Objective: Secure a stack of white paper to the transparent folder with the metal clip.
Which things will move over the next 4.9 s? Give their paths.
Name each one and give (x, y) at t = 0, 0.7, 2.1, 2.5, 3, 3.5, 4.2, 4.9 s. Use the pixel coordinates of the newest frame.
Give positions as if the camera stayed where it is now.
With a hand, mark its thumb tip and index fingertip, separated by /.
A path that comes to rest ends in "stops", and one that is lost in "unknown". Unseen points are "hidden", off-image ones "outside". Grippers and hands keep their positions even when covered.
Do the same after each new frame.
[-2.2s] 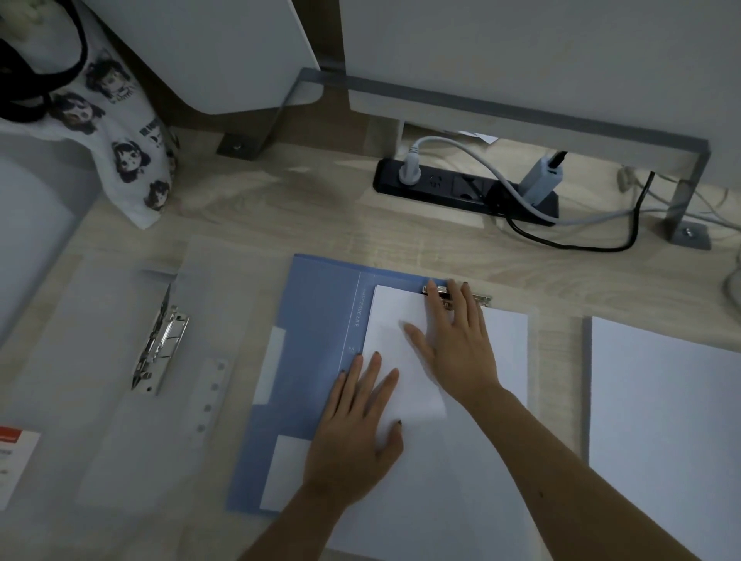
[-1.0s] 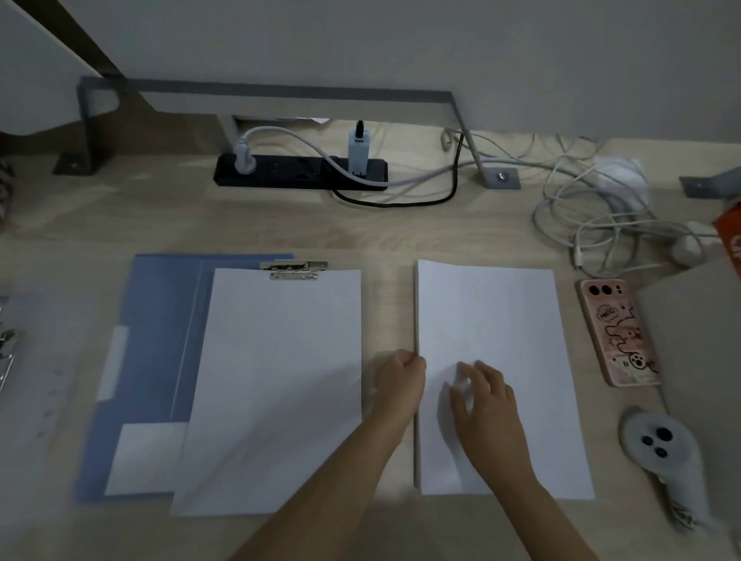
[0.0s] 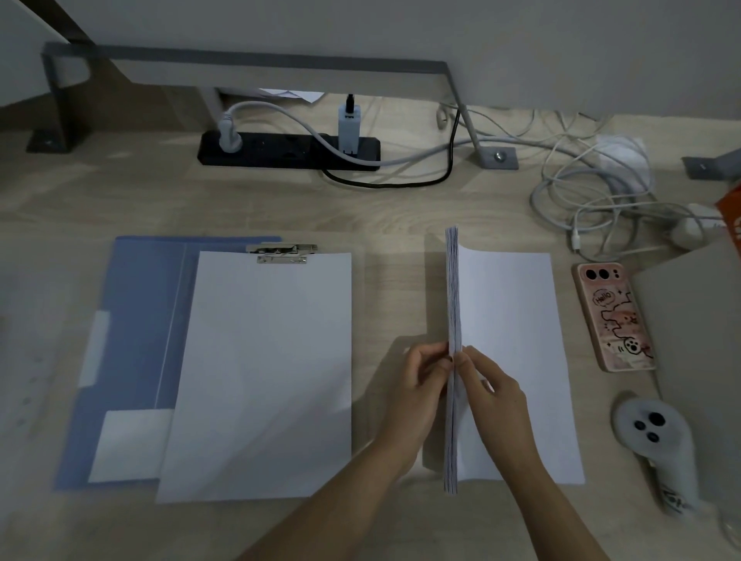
transparent folder with metal clips: (154, 370) (154, 370) (154, 370) (164, 383) (153, 383) (162, 383) (147, 385) (156, 385)
thin stack of white paper: (496, 362) (493, 362) (60, 369) (63, 358) (62, 361) (55, 366) (49, 374) (55, 377)
left hand: (452, 355)/(456, 344) (438, 351)/(423, 348) outside outside outside outside outside outside
right hand: (457, 358)/(453, 344) (457, 359)/(447, 352) (128, 400)/(116, 378) (111, 391)/(106, 379) (106, 399)/(100, 389) (103, 406)/(95, 400) (103, 415)/(88, 409) (105, 418)/(94, 409)

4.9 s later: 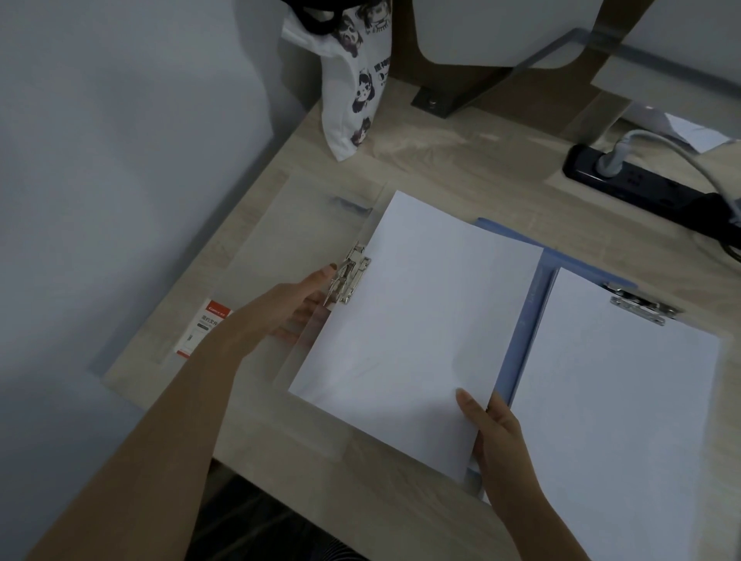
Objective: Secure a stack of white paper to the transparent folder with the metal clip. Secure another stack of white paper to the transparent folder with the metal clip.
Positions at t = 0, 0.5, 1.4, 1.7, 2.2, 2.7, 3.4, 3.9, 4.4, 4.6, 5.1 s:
transparent folder with metal clips: (492, 379) (493, 381) (538, 405) (612, 415) (607, 423) (553, 408) (603, 426) (590, 428) (569, 412) (530, 397) hidden
transparent folder with metal clips: (278, 289) (278, 289) (278, 289) (278, 289) (278, 289) (278, 289) (278, 289) (278, 289) (278, 289) (278, 289) (306, 308)
blue folder: (521, 335) (521, 335) (521, 335) (521, 335) (521, 335) (514, 364) outside (731, 483) (660, 449) (604, 427) (599, 438)
thin stack of white paper: (419, 330) (418, 330) (462, 353) (655, 436) (625, 433) (583, 420) (632, 438) hidden hidden hidden hidden
left hand: (338, 265)/(336, 301) (336, 295)/(335, 306) (393, 289)/(396, 307) (643, 377)/(676, 371) (562, 425)/(517, 366) (469, 367)/(445, 373) (527, 326)/(523, 331) (570, 410)/(568, 426) (505, 393)/(465, 352) (450, 377)/(431, 344) (277, 346)/(247, 310)
right hand: (459, 392)/(451, 378) (460, 392)/(452, 376) (477, 389)/(481, 360) outside/(644, 395) (730, 500)/(707, 468) (671, 474)/(674, 495) (717, 480)/(700, 481) outside/(692, 467) (652, 457)/(634, 435) (612, 435)/(601, 428) (412, 354)/(415, 327)

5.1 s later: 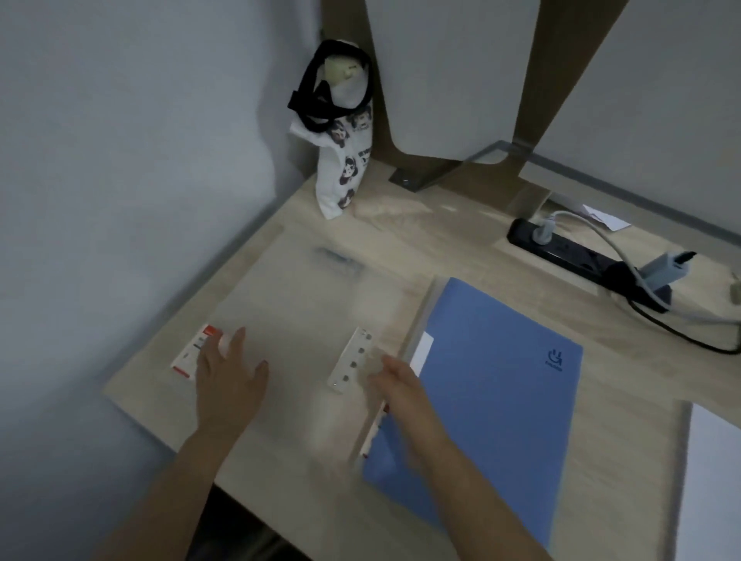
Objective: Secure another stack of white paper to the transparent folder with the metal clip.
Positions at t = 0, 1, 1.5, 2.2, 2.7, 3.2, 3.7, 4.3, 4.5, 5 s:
transparent folder with metal clips: (289, 341) (392, 333) (650, 497) (541, 447) (527, 446) (548, 448) (533, 439) (556, 425) (525, 406) (514, 393)
blue folder: (480, 411) (480, 411) (502, 426) (381, 357) (342, 339) (335, 338) stops
left hand: (261, 367)/(239, 335) (284, 341)/(294, 321) (546, 509)/(536, 447) (440, 417)/(431, 368) (419, 397)/(409, 352) (481, 415)/(474, 384) (488, 445)/(478, 398) (698, 437)/(602, 364) (612, 400)/(586, 334) (574, 377)/(549, 397)
right hand: (372, 374)/(379, 354) (463, 383)/(459, 362) outside (630, 520)/(627, 493) (611, 516)/(628, 492) (701, 533)/(678, 513) (607, 512)/(627, 499) (661, 452)/(665, 410) (598, 422)/(621, 368) (563, 424)/(559, 387)

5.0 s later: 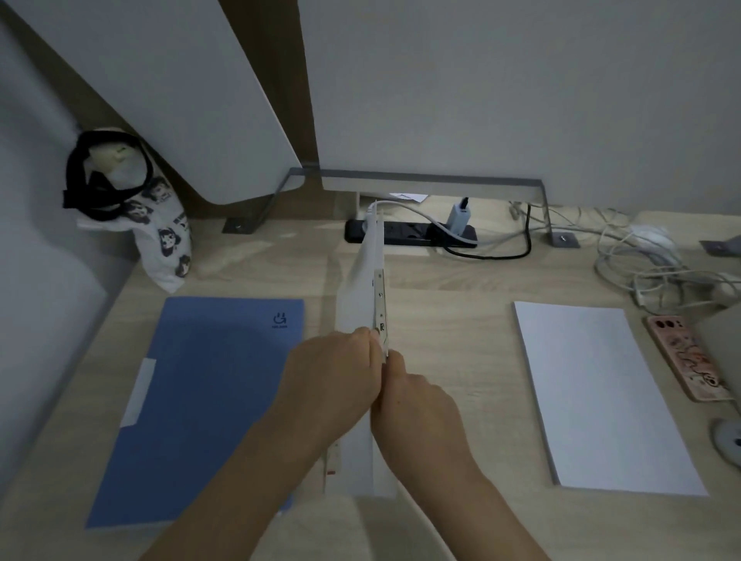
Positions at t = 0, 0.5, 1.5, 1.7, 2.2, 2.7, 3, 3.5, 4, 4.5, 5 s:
transparent folder with metal clips: (365, 364) (351, 370) (364, 383) (361, 377) (365, 377) (367, 373) (365, 373) (363, 370) (361, 386) stops
left hand: (373, 331)/(367, 355) (305, 313)/(289, 356) (228, 392)/(216, 379) (222, 384)/(203, 361) (200, 381)/(207, 383) (200, 389)/(223, 386) (206, 389)/(221, 383) (215, 303)/(225, 330) (226, 315)/(222, 344) (333, 305)/(322, 284) (393, 320)/(379, 304)
right hand: (386, 369)/(380, 343) (458, 396)/(447, 409) (430, 413)/(451, 378) (415, 394)/(441, 364) (388, 390)/(394, 359) (392, 391)/(395, 359) (392, 390)/(397, 360) (393, 390)/(398, 360) (397, 399)/(399, 368) (418, 348)/(421, 324) (415, 310)/(411, 293)

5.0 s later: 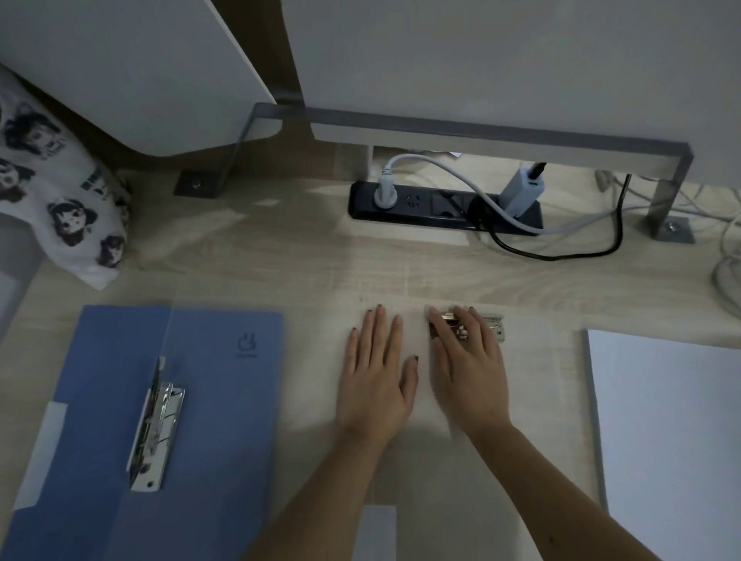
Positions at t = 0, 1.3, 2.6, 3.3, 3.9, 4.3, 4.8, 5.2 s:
thin stack of white paper: hidden hidden outside outside (739, 497) (710, 489) (516, 510) (475, 489)
left hand: (409, 352)/(391, 319) (400, 359)/(390, 323) (686, 490)/(680, 482) (694, 494)/(680, 480) (702, 482)/(660, 452) (643, 471)/(619, 438) (433, 495)/(407, 464) (395, 462)/(392, 493)
right hand: (442, 338)/(438, 308) (600, 429)/(586, 416) (701, 483)/(682, 479) (700, 478)/(674, 477) (690, 478)/(658, 474) outside/(740, 447) (613, 488)/(615, 512) (560, 458)/(550, 478)

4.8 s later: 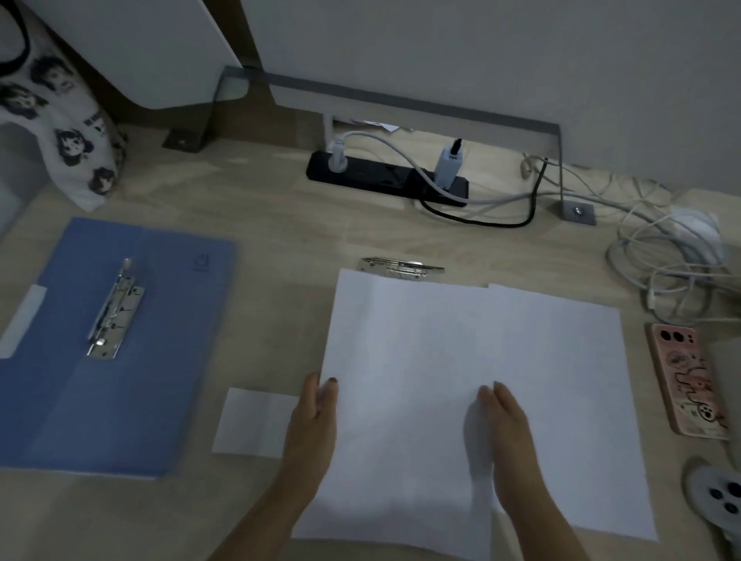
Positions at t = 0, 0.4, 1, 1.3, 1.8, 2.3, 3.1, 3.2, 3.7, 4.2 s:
thin stack of white paper: (405, 405) (377, 392) (378, 376) stops
left hand: (333, 378)/(322, 364) (311, 360)/(303, 378) (303, 345)/(300, 362) (304, 343)/(298, 357) (306, 339)/(299, 353) (327, 348)/(327, 317) (333, 354)/(330, 317) stops
right hand: (482, 389)/(478, 403) (449, 371)/(440, 388) (448, 355)/(434, 358) (450, 350)/(444, 350) (437, 342)/(454, 347) (431, 333)/(432, 314) (370, 264)/(374, 241) (365, 265)/(369, 247) (359, 277)/(366, 257) (376, 287)/(394, 255)

